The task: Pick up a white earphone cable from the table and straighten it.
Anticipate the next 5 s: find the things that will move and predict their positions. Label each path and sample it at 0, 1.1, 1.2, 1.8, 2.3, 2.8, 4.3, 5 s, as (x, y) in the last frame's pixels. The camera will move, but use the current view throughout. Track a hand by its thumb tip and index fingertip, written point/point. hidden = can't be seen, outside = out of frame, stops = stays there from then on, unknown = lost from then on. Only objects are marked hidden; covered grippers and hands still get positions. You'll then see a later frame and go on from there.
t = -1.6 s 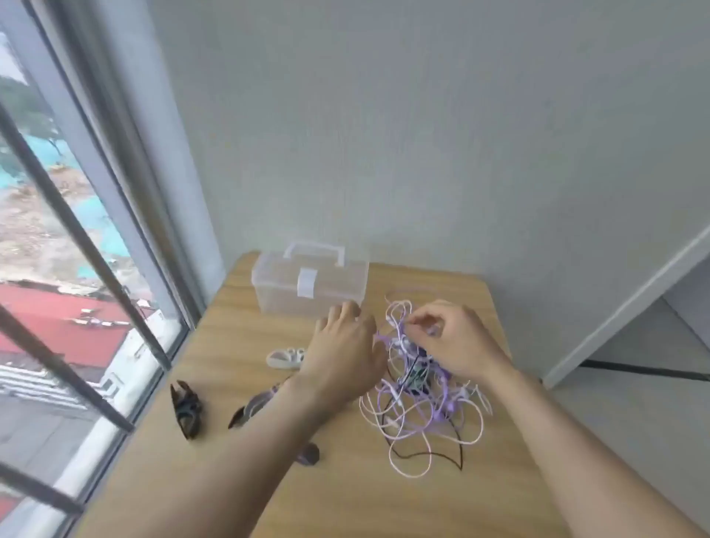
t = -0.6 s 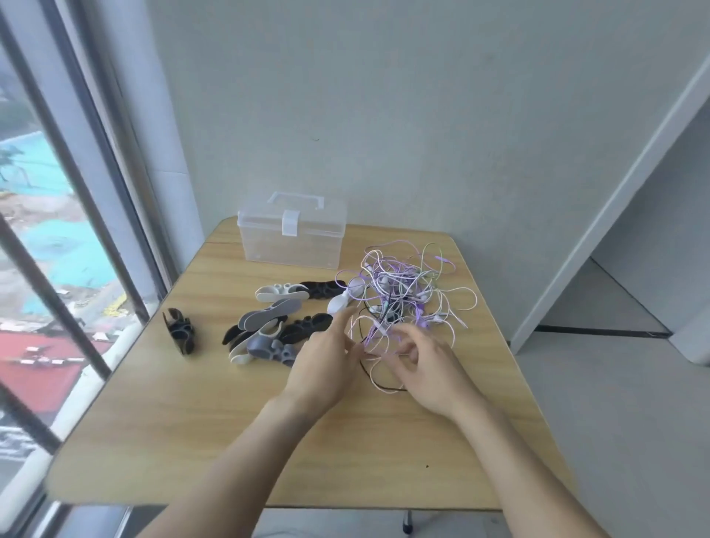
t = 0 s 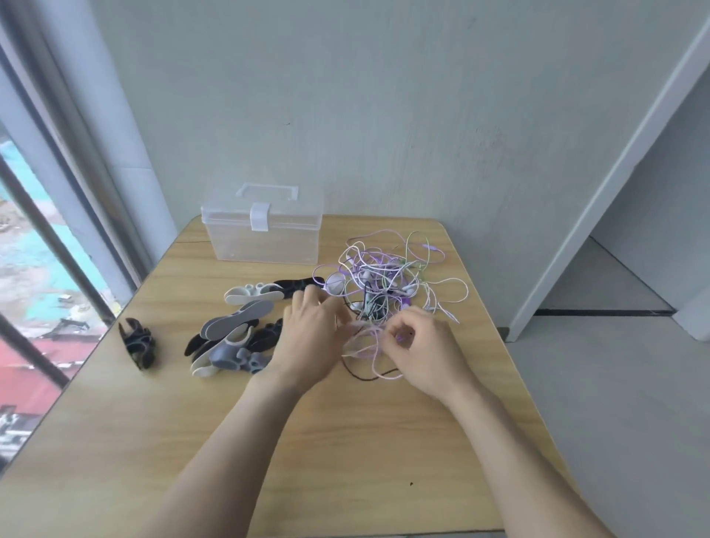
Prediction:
white earphone cable: (368, 333) (292, 286) (284, 281) (310, 277) (306, 237) (345, 224) (278, 265) (283, 292)
tangled bunch of purple, white and black earphones: (383, 282) (364, 284) (365, 284) (369, 291) (351, 291) (363, 292) (354, 292) (360, 295)
left hand: (358, 321)/(346, 320) (202, 235)/(213, 246) (192, 239)/(200, 251) (267, 238)/(276, 263) (275, 280)/(278, 298) (299, 260)/(318, 293) (236, 228)/(252, 245) (257, 241)/(262, 244)
right hand: (382, 335)/(387, 344) (374, 305)/(382, 313) (387, 289)/(392, 298) (324, 307)/(313, 302) (328, 211)/(344, 198) (441, 139)/(413, 210) (325, 316)/(329, 295) (340, 332)/(347, 283)

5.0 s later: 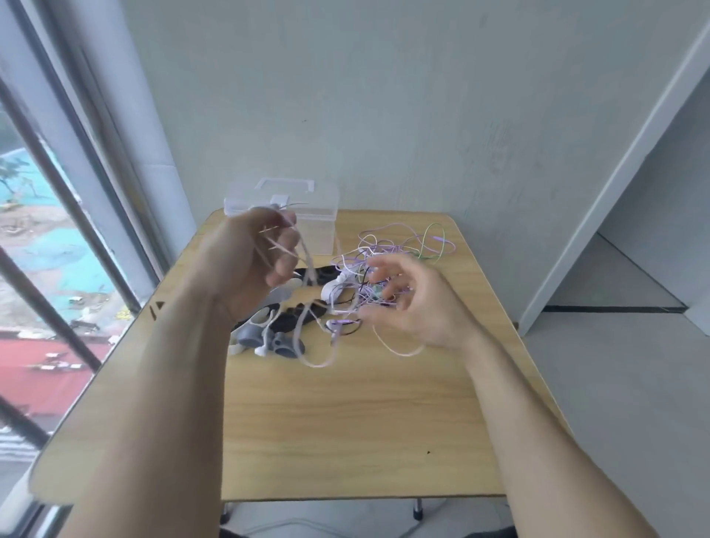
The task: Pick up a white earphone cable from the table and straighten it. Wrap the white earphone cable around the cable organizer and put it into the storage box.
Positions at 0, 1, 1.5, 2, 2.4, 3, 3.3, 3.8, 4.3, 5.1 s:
white earphone cable: (307, 272) (224, 266) (320, 298) (375, 249) (443, 259) (515, 388) (502, 382) (475, 387) (459, 378) (391, 399)
left hand: (284, 224)/(290, 225) (151, 248)/(154, 228) (308, 256)/(317, 261) (305, 244)/(296, 286) (260, 268)/(226, 277) (329, 310)/(341, 309) (309, 334)/(319, 344) (330, 306)/(336, 307) (359, 297)/(359, 328) (337, 273)/(346, 258)
right hand: (360, 311)/(366, 265) (410, 326)/(412, 316) (333, 322)/(342, 253) (441, 247)/(438, 246) (556, 264)/(575, 276) (548, 269)/(568, 294) (490, 311)/(507, 314) (452, 305)/(461, 273) (463, 241)/(451, 263) (366, 388)/(379, 392)

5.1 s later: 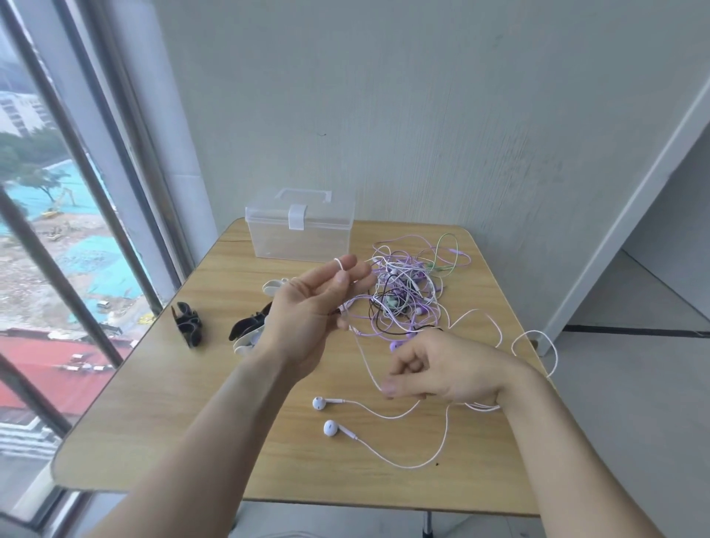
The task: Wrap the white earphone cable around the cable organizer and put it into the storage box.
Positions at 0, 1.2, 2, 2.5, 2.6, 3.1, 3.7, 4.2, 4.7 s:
white earphone cable: (399, 405) (423, 384) (381, 370) (402, 354) (398, 344) (392, 352) (385, 317) (351, 338) (398, 337)
left hand: (350, 277)/(359, 263) (379, 329)/(392, 317) (353, 291)/(366, 272) (382, 348)/(404, 357) (381, 317)/(392, 327) (383, 301)/(397, 362) (322, 282)/(326, 280) (317, 280)/(340, 278) (378, 306)/(377, 335)
right hand: (374, 392)/(387, 398) (393, 338)/(409, 354) (372, 361)/(374, 381) (411, 320)/(418, 339) (412, 319)/(416, 344) (383, 351)/(397, 379) (382, 340)/(382, 376) (361, 354)/(351, 395) (403, 327)/(407, 357)

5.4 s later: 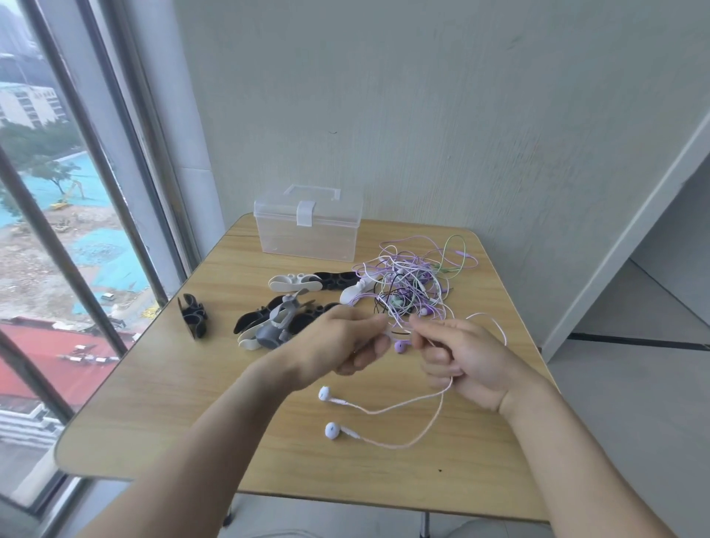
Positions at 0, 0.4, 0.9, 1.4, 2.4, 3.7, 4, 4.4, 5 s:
white earphone cable: (405, 336) (356, 306) (384, 339) (371, 306) (395, 341) (386, 347) (377, 365) (362, 358) (375, 331)
gray clip-style cable organizer: (273, 336) (273, 336) (273, 336) (273, 336) (273, 336) (273, 336) (273, 336) (273, 336) (308, 348)
left hand: (390, 318)/(382, 354) (339, 268)/(368, 279) (387, 319)/(389, 361) (347, 273)/(345, 287) (384, 342)/(387, 356) (385, 345)/(385, 351) (379, 352)/(364, 372) (356, 339)/(343, 353) (311, 346)/(305, 340)
right hand: (408, 319)/(417, 347) (381, 341)/(384, 367) (402, 318)/(400, 350) (385, 330)/(382, 360) (375, 339)/(393, 345) (393, 327)/(388, 331) (379, 343)/(378, 345) (363, 341)/(362, 341) (381, 319)/(376, 318)

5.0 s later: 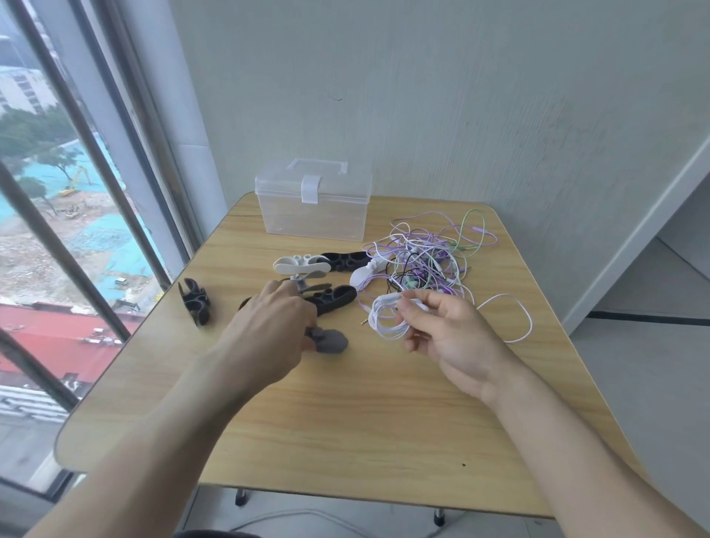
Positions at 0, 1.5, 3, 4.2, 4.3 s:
white earphone cable: (389, 315) (382, 319) (390, 319) (378, 334) (380, 326)
gray clip-style cable organizer: (317, 337) (355, 343) (349, 351) (356, 347) (357, 343)
left hand: (320, 332)/(314, 325) (378, 305)/(380, 333) (383, 331)/(388, 332) (385, 291)/(374, 311) (377, 273)/(377, 305)
right hand: (396, 302)/(390, 301) (387, 307)/(374, 292) (388, 301)/(380, 306) (382, 315)/(363, 313) (381, 311)/(369, 302)

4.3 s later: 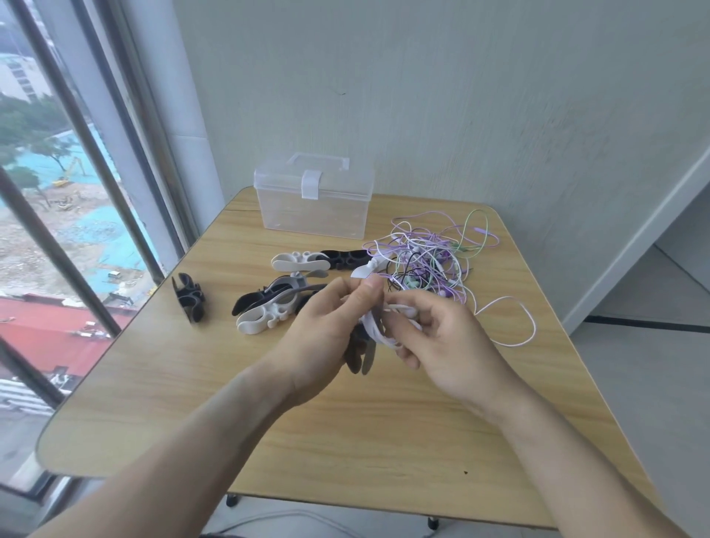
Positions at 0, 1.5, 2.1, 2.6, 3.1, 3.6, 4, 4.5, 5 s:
white earphone cable: (383, 327) (395, 309) (382, 302) (383, 297) (383, 306) (387, 307) (387, 319) (376, 321) (358, 299)
gray clip-style cable organizer: (361, 346) (368, 314) (351, 303) (352, 300) (359, 304) (371, 305) (378, 321) (369, 320) (345, 283)
left hand: (382, 273)/(379, 306) (377, 314)/(367, 307) (366, 299)/(355, 291) (361, 300)/(354, 290) (373, 301)/(364, 295) (373, 291)/(369, 287) (368, 300)/(382, 300) (365, 297)/(373, 311) (336, 273)/(338, 284)
right hand: (384, 312)/(371, 302) (388, 313)/(387, 292) (383, 314)/(379, 295) (381, 308)/(381, 289) (380, 314)/(372, 298) (385, 312)/(385, 300) (408, 302)/(400, 298) (409, 306)/(417, 303) (382, 322)/(393, 312)

